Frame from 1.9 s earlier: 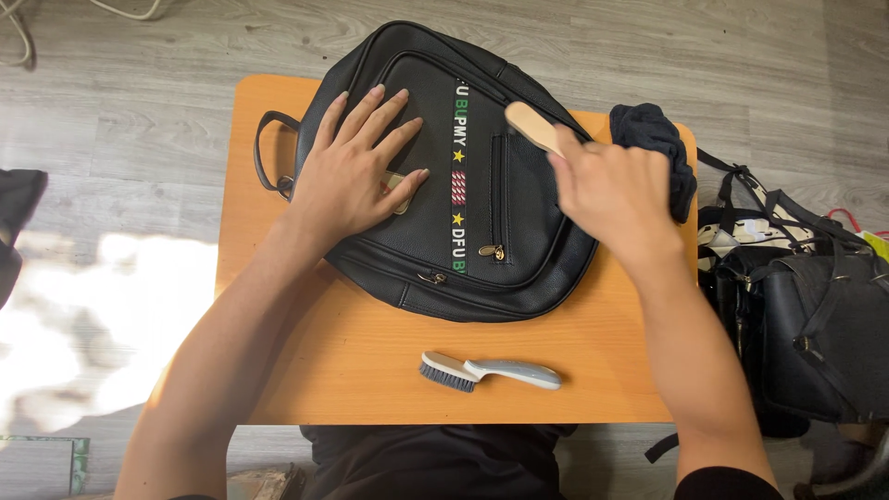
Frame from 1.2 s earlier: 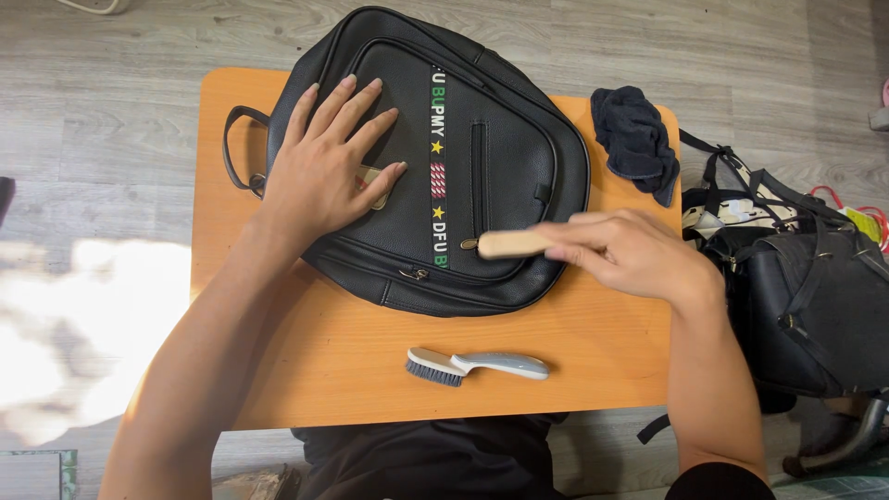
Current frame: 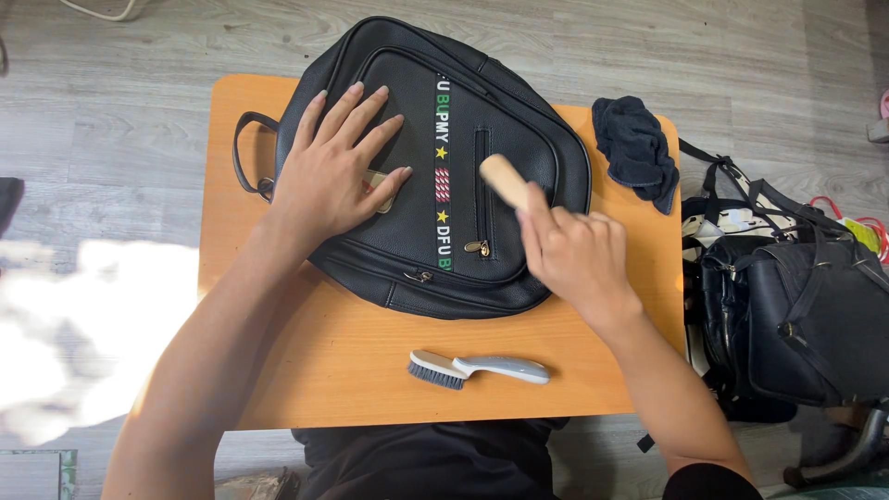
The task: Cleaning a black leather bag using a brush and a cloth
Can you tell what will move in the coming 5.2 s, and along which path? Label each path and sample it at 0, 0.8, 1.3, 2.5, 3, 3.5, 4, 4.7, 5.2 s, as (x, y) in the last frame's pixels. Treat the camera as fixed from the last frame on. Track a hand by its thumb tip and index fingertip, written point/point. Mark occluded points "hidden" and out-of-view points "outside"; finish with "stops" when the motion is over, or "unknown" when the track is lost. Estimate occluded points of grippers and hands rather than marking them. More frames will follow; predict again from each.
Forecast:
wooden brush: (517, 194) (496, 176) (505, 157) (508, 236) (530, 209) (514, 229) (514, 178) (509, 243) (542, 189)
right hand: (523, 212)/(532, 185) (505, 203)/(505, 167) (504, 185)/(519, 158) (518, 258)/(519, 229) (533, 229)/(548, 206) (518, 253)/(529, 223) (514, 200)/(531, 175) (515, 266)/(524, 235) (539, 212)/(560, 180)

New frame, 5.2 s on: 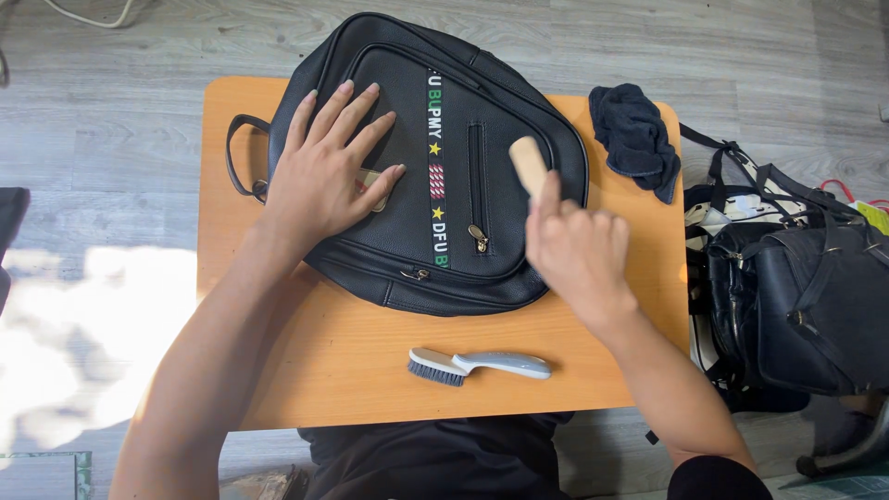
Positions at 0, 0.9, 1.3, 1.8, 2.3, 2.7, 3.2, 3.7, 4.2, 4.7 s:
wooden brush: (536, 182) (490, 146) (474, 111) (476, 208) (494, 267) (554, 216) (523, 203) (509, 196) (524, 169) (495, 139)
right hand: (535, 206)/(554, 172) (490, 167)/(504, 136) (477, 132)/(492, 104) (484, 229)/(488, 201) (507, 285)/(499, 254) (559, 234)/(566, 211) (529, 221)/(540, 193) (510, 218)/(522, 187) (520, 190)/(542, 162) (497, 164)/(516, 134)

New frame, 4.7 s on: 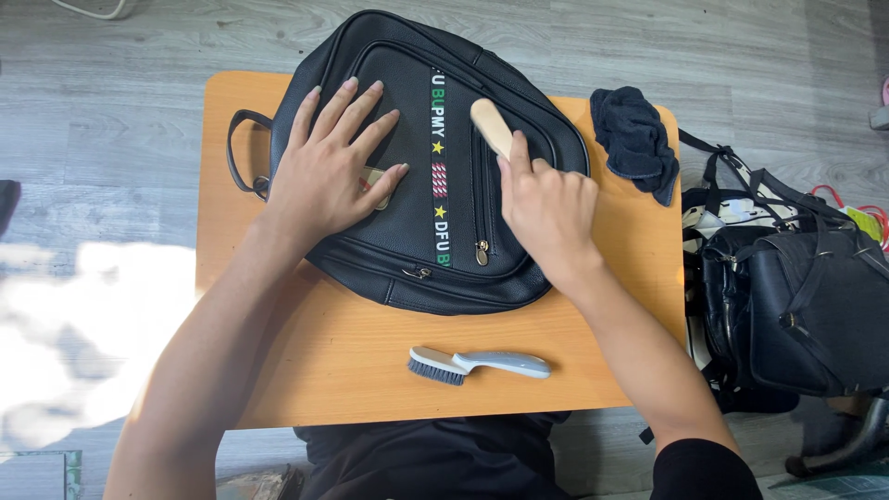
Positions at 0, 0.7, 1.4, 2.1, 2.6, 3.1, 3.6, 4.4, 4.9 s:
wooden brush: (500, 139) (472, 268) (553, 217) (504, 265) (528, 226) (521, 227) (522, 197) (396, 111) (394, 107)
dark cloth: (633, 140) (633, 140) (633, 140) (633, 140) (633, 140) (633, 140) (633, 140) (626, 125) (481, 83)
left hand: (407, 168)/(397, 114) (405, 168)/(396, 114) (408, 167)/(399, 112) (409, 168)/(400, 114) (408, 167)/(399, 113) (408, 167)/(399, 114) (416, 173)/(412, 114) (393, 142)/(359, 148) (393, 139)/(359, 146)
right hand: (501, 164)/(520, 134) (491, 279)/(483, 249) (558, 239)/(566, 215) (517, 288)/(507, 257) (534, 252)/(539, 222) (533, 250)/(522, 216) (534, 223)/(534, 191) (614, 138)/(638, 95) (490, 111)/(464, 72)

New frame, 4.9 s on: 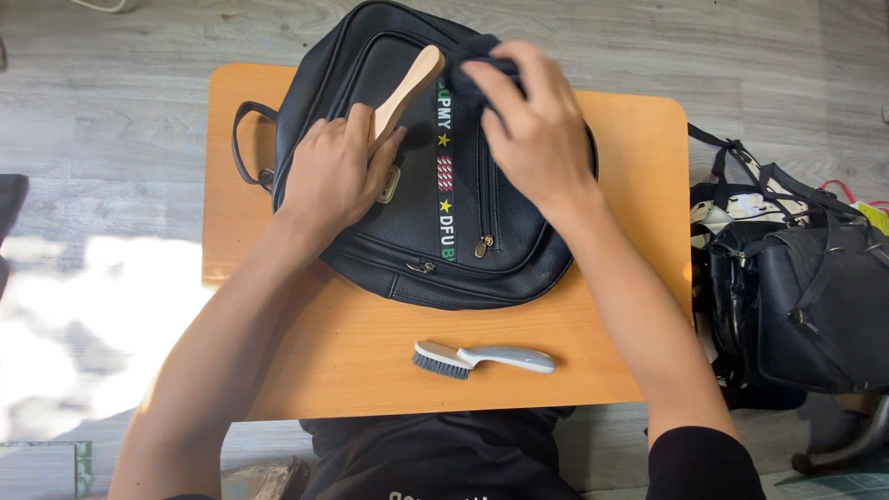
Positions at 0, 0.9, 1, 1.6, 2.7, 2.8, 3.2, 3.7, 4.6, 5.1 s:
wooden brush: (399, 101) (406, 108) (406, 108) (416, 116) (410, 108) (408, 101) (402, 98) (407, 98) (619, 130) (615, 130)
dark cloth: (486, 76) (530, 200) (521, 193) (491, 257) (459, 109) (461, 109) (535, 154) (637, 131) (669, 142) (669, 142)
left hand: (398, 134)/(364, 140) (396, 142)/(374, 140) (396, 141)/(374, 140) (402, 148)/(381, 141) (404, 139)/(375, 144) (402, 135)/(373, 141) (393, 140)/(372, 139) (398, 139)/(376, 138) (482, 244)/(483, 199) (491, 298)/(497, 209)
right hand: (495, 104)/(469, 65) (528, 213)/(517, 203) (512, 223)/(501, 207) (500, 285)/(488, 277) (443, 112)/(450, 97) (453, 126)/(441, 100) (541, 175)/(536, 150) (630, 137)/(640, 118) (618, 150)/(627, 134) (614, 147)/(621, 137)

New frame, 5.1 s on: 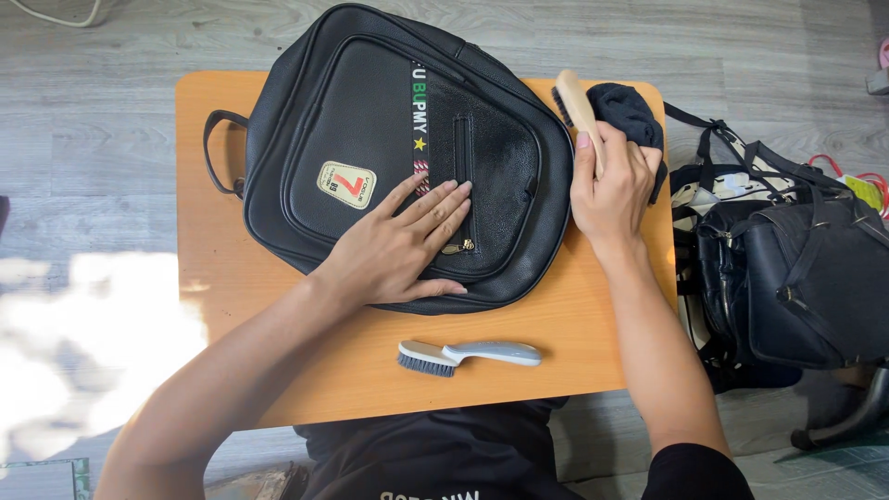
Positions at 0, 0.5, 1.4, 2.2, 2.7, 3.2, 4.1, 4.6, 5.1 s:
wooden brush: (583, 118) (585, 114) (522, 150) (508, 176) (448, 230) (381, 127) (361, 114) stops
dark cloth: (628, 119) (628, 119) (628, 119) (628, 119) (628, 119) (610, 121) (493, 184) (487, 219) (491, 218)
left hand: (467, 294)/(469, 204) (466, 285)/(481, 236) (455, 277)/(461, 227) (457, 275)/(460, 230) (440, 247)/(450, 216) (340, 110)/(382, 131) (341, 119)/(378, 130) stops
right hand: (583, 135)/(591, 125) (587, 136)/(592, 127) (529, 174)/(516, 149) (522, 192)/(503, 165) (467, 239)/(458, 206) (611, 135)/(624, 106) (496, 194)/(489, 184) (494, 220)/(478, 224) (498, 217)/(489, 210)

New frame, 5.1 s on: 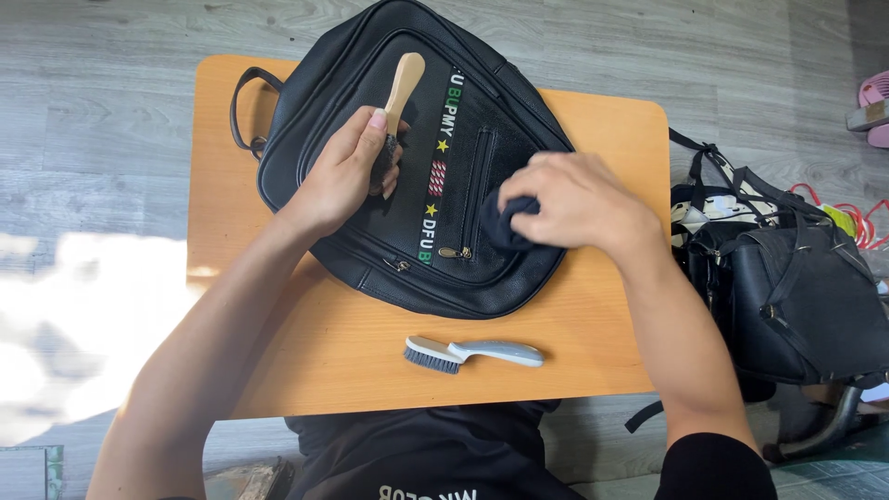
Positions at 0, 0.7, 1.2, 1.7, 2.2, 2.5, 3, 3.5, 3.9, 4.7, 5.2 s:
black leather backpack: (418, 157) (418, 157) (418, 157) (418, 157) (425, 159) (416, 140) (419, 145) (430, 132) (278, 51) (380, 157) (367, 161)
wooden brush: (396, 111) (398, 112) (421, 124) (595, 167) (646, 135) (622, 140) (621, 136) (625, 137) (642, 132) (637, 133) (634, 133)
dark cloth: (513, 219) (509, 225) (615, 136) stops
left hand: (378, 115)/(410, 129) (379, 116)/(410, 132) (408, 136)/(426, 138) (494, 271)/(496, 182) (494, 318)/(525, 238) (487, 304)/(509, 230) (515, 281)/(508, 222) (507, 242)/(543, 214) outside (227, 180)/(221, 137) (278, 264)/(238, 285)
right hand: (517, 219)/(507, 212) (522, 228)/(503, 217) (603, 142)/(644, 102) (607, 186)/(609, 178) (647, 159)/(636, 154) (634, 158)/(625, 158) (625, 160)/(621, 158) (633, 157)/(625, 153) (643, 159)/(636, 152) (639, 159)/(633, 157) (633, 159)/(629, 163)

